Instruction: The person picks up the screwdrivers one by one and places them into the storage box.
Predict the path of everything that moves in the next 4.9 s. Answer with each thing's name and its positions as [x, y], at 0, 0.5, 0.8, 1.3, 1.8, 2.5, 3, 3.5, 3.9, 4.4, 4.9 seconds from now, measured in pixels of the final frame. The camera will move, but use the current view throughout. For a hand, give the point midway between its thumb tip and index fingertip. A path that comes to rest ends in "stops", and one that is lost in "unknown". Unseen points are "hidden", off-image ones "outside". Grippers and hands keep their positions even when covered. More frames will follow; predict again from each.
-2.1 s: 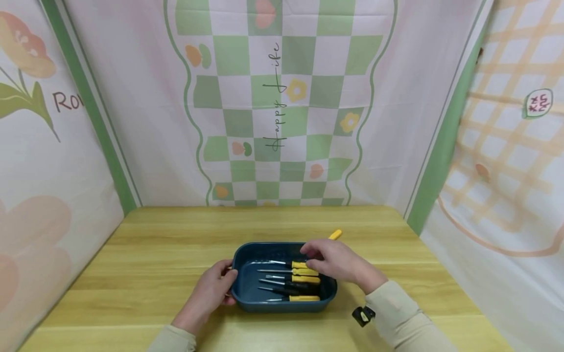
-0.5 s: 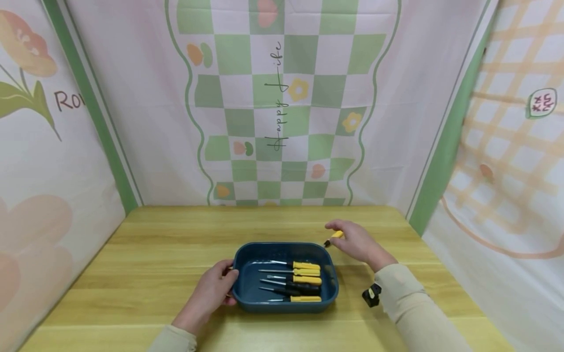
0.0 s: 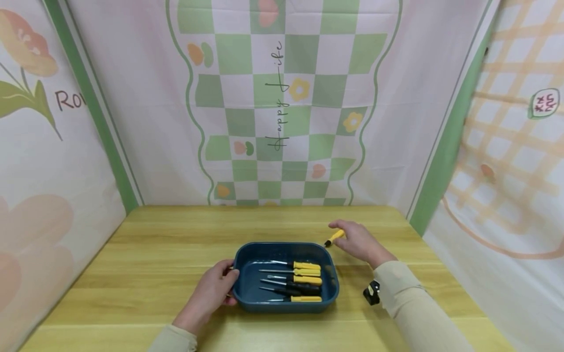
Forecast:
right hand: [343, 232] [344, 231] [344, 232] [342, 234] [340, 236] [340, 239] [342, 240] [344, 242] [344, 244] stops

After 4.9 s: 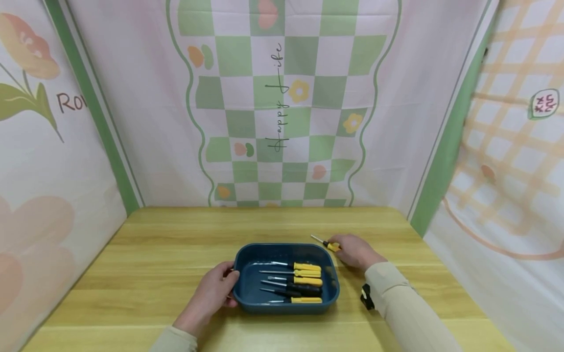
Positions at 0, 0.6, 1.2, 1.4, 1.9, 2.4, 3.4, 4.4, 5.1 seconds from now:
short yellow and black screwdriver: [329, 244] [328, 237] [327, 229] [326, 228] [322, 227] [317, 229] [307, 240] [302, 248] [297, 257]
right hand: [344, 248] [343, 240] [341, 232] [341, 230] [336, 229] [330, 231] [322, 244] [318, 250] [315, 257]

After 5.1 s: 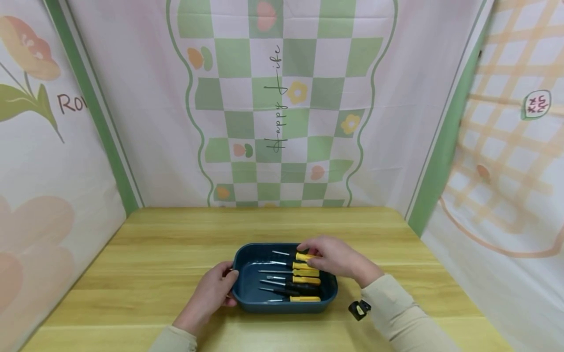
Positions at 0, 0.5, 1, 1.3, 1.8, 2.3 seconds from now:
short yellow and black screwdriver: [296, 256] [296, 258] [298, 274] stops

